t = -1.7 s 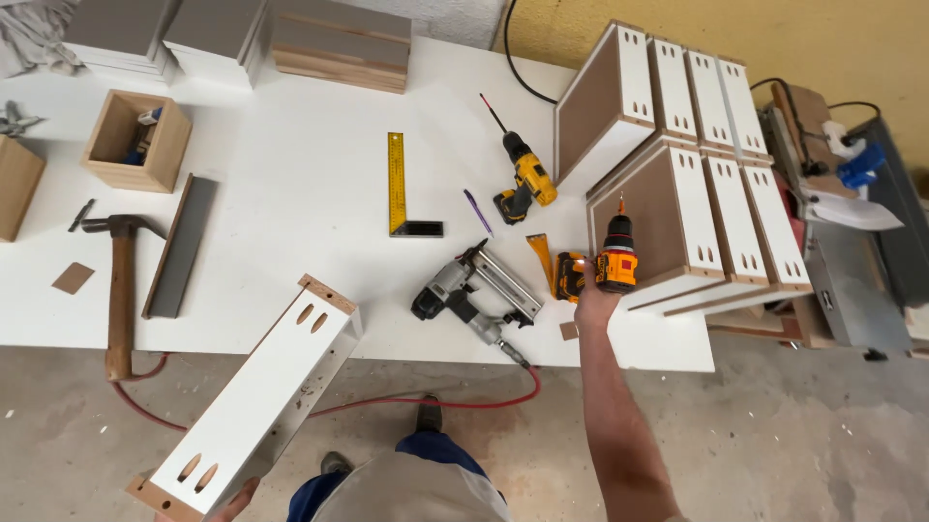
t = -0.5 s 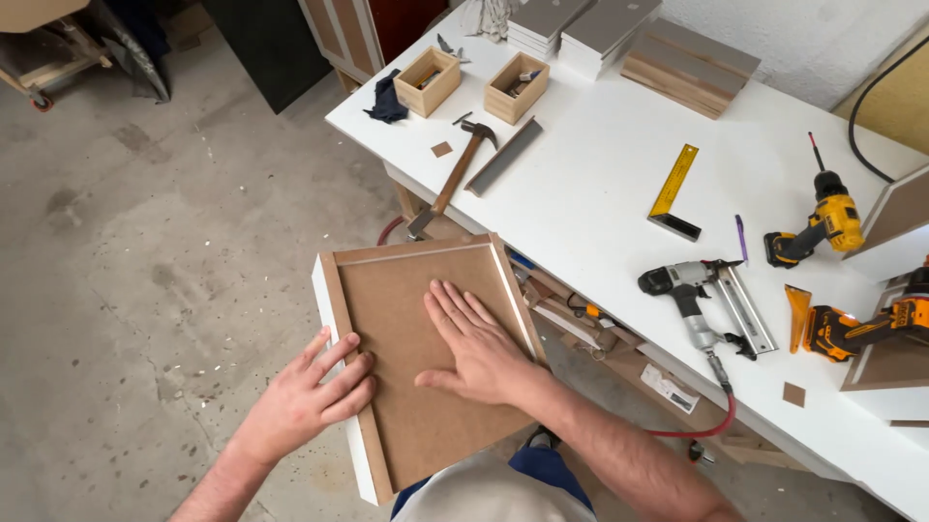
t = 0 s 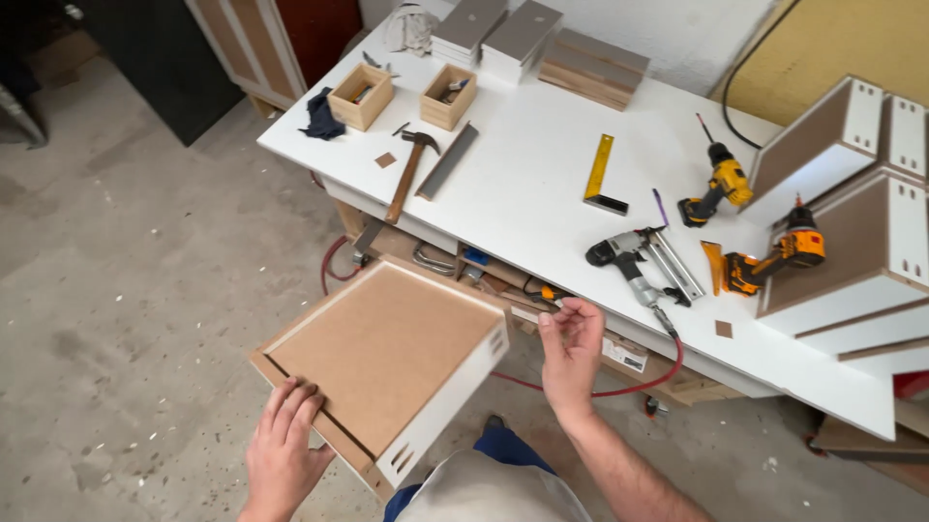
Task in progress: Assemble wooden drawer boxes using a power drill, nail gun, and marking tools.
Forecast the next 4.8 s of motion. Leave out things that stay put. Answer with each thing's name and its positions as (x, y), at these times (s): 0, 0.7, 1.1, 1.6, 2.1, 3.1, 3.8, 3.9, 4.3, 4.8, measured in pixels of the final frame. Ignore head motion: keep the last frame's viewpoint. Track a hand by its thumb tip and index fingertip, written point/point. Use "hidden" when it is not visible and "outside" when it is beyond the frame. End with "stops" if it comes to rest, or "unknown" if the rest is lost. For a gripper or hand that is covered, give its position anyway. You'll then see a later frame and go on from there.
white drawer box with brown bottom: (385, 362) (546, 139) (551, 126) (555, 139) (547, 126) (547, 126) (547, 137) (550, 136) (554, 135) (549, 143)
claw hammer with wooden handle: (406, 171) (406, 171) (406, 171) (406, 171) (406, 171) (389, 148) (657, 198) (657, 217) (626, 227) (624, 193)
small brown square shim: (385, 160) (385, 160) (385, 160) (385, 160) (386, 157) (278, 78) (587, 147) (592, 146) (593, 148) (592, 155)
left hand: (311, 422)/(319, 394) (484, 285)/(479, 266) (550, 306)/(553, 282) (418, 269)/(410, 283) (384, 172)/(378, 170) (285, 91)/(285, 94) (581, 157)/(583, 153) (584, 156)/(586, 153) (588, 156)/(588, 153) (584, 166)/(578, 164)
right hand: (531, 320)/(543, 305) (538, 165)/(552, 100) (550, 141)/(546, 101) (549, 143)/(539, 113) (548, 144)/(549, 142) (373, 181)/(377, 191) (642, 196)/(635, 205) (645, 212)/(637, 223) (618, 225)/(617, 232) (619, 197)/(634, 195)

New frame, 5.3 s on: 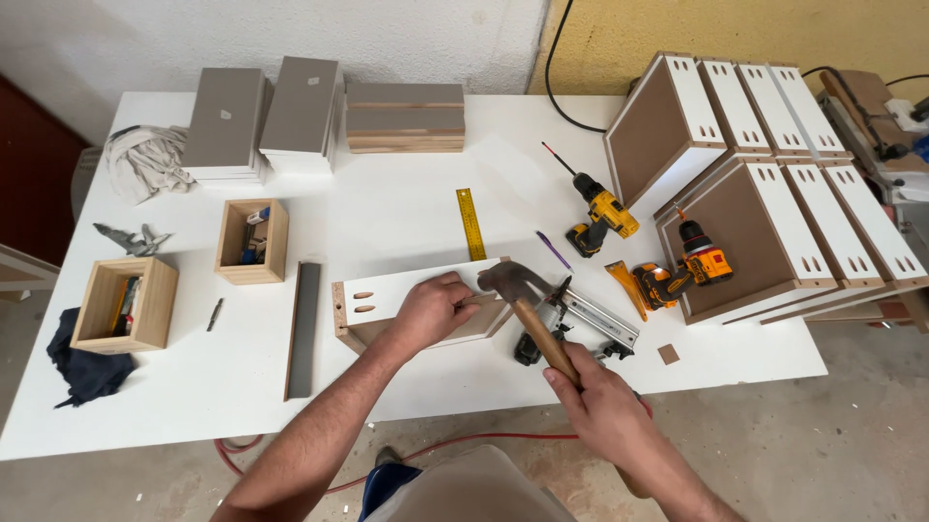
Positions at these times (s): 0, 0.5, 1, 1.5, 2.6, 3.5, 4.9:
claw hammer with wooden handle: (549, 348) (505, 355) (474, 354) (462, 354) (510, 335) (481, 432) (243, 369)
small brown square shim: (480, 297) (390, 313) (385, 314) (381, 317) (439, 299) (244, 378) (196, 369)
left hand: (475, 305)/(465, 305) (397, 318)/(392, 313) (400, 316)/(392, 316) (398, 316)/(394, 314) (437, 306)/(426, 309) (250, 384)/(254, 383) (239, 429)/(242, 443)
right hand: (552, 371)/(555, 362) (503, 383)/(504, 375) (476, 383)/(485, 364) (467, 378)/(476, 357) (511, 366)/(515, 352) (481, 451)/(477, 426) (345, 320)/(345, 318)

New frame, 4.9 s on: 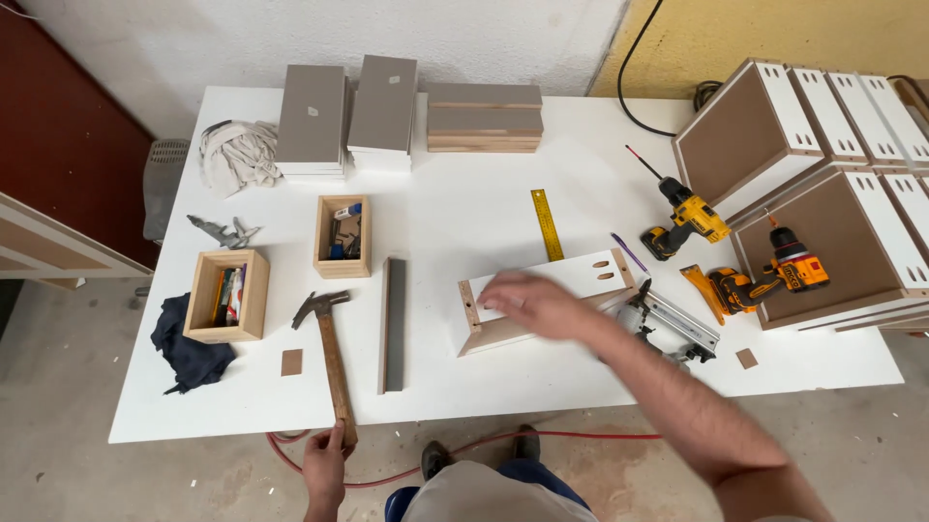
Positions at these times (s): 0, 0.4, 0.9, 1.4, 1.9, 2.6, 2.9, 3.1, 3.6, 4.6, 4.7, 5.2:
white drawer box with brown bottom: (544, 300) (549, 305) (507, 312) (511, 332) (508, 336) (519, 327) stops
yellow try square: (547, 228) (547, 228) (547, 228) (547, 228) (547, 248) (654, 339) (538, 394) (483, 367) (461, 357) stops
left hand: (335, 421)/(336, 434) (410, 401)/(408, 397) (480, 377)/(443, 332) (474, 386)/(439, 335) (475, 394)/(411, 350) (461, 457)/(443, 442) (434, 397)/(422, 379) (442, 365)/(420, 339) (452, 357)/(428, 325) (456, 360)/(434, 324) (456, 361)/(434, 325) (453, 359)/(427, 324)
right hand: (484, 317)/(477, 315) (536, 269)/(544, 283) (530, 313)/(533, 295) (563, 366)/(560, 369) (568, 296)/(564, 273) (634, 344)/(641, 326) (515, 390)/(511, 387) (481, 373)/(483, 373) (470, 372)/(467, 364) stops

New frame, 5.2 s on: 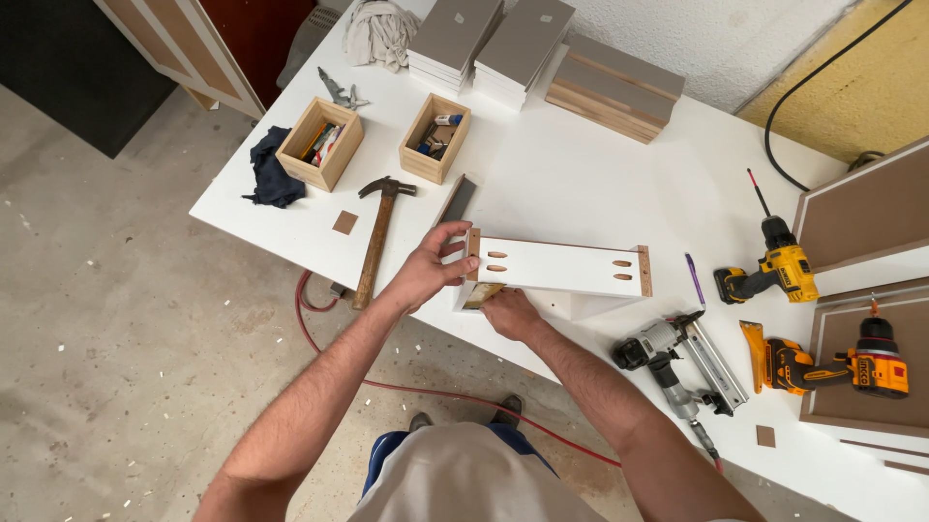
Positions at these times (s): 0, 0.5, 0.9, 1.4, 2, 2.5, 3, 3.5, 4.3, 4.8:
yellow try square: (482, 294) (478, 295) (479, 293) (480, 295) (474, 305) (475, 309) (476, 314) (473, 306) hidden hidden
left hand: (479, 263)/(471, 225) (475, 263)/(466, 231) (477, 264)/(466, 233) (478, 259)/(491, 239) (534, 300)/(516, 244) (521, 293)/(518, 247) (524, 286)/(525, 253) (547, 290)/(513, 237) (549, 314)/(538, 240) (534, 293)/(534, 240)
right hand: (483, 309)/(487, 308) (476, 316)/(484, 306) (477, 313)/(484, 306) (479, 314)/(487, 306) (479, 314)/(487, 308) (479, 316)/(479, 298) (479, 315)/(477, 293) (479, 316)/(480, 294) (470, 311)/(469, 295) (475, 309)/(473, 302)

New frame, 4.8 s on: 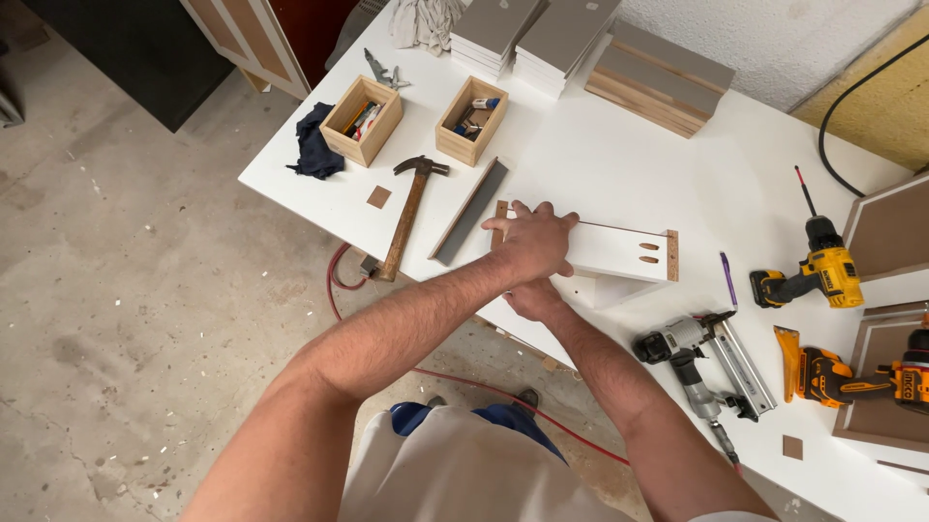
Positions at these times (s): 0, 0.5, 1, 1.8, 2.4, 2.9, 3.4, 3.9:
white drawer box with brown bottom: (586, 252) (582, 254) (572, 255) (575, 262) (563, 308) (561, 328) (564, 318) (563, 319)
yellow try square: hidden (487, 343) (689, 355) (678, 231) stops
gray pneumatic nail gun: (698, 358) (698, 358) (698, 358) (698, 358) (733, 348) (741, 257) (646, 244) (640, 239)
left hand: (567, 272)/(571, 220) (564, 272)/(570, 222) (557, 274)/(561, 233) (553, 280)/(569, 231) (540, 340)/(558, 286) (538, 362)/(556, 319) (548, 348)/(556, 320) (543, 348)/(554, 322)
right hand: (505, 290)/(504, 284) (521, 316)/(519, 315) (626, 426)/(642, 400) (662, 299)/(687, 295) (731, 384)/(740, 373) (747, 282)/(793, 299) (650, 267)/(691, 264) (638, 265)/(684, 256)

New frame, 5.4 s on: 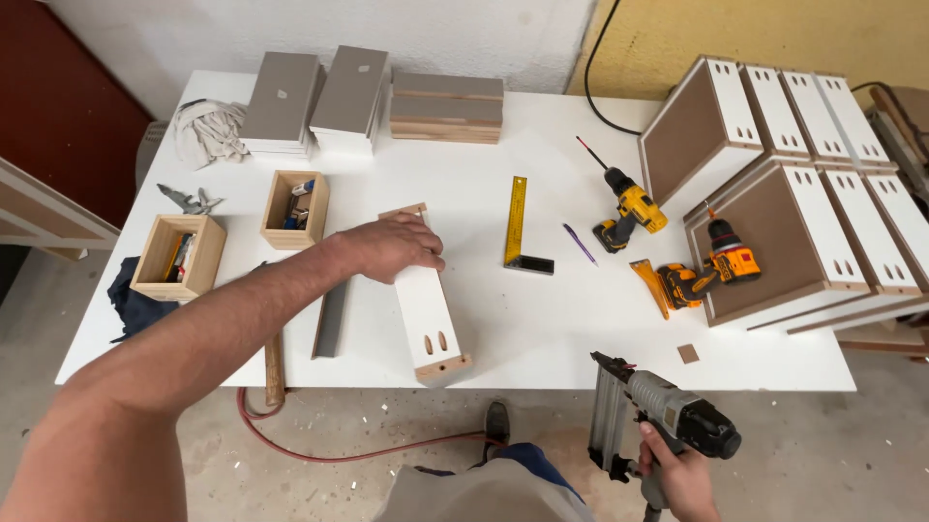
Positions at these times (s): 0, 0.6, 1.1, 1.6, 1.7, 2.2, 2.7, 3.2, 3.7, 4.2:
gray pneumatic nail gun: (653, 413) (573, 335) (531, 328) (532, 325) (529, 323) (534, 335) (518, 360) (518, 357) (547, 305) (532, 284)
left hand: (403, 271)/(440, 273) (422, 301)/(384, 270) (449, 333)/(392, 306) (453, 332)/(401, 307) (454, 333)/(403, 308) (455, 332)/(399, 308) (458, 330)/(407, 308) (459, 331)/(406, 310) (452, 317)/(389, 290) (446, 284)/(395, 256)
right hand: (641, 421)/(650, 465) (571, 352)/(567, 373) (531, 343)/(517, 354) (527, 339)/(537, 374) (524, 339)/(535, 375) (532, 349)/(530, 378) (519, 377)/(529, 406) (515, 373)/(526, 403) (542, 322)/(546, 354) (523, 301)/(532, 335)

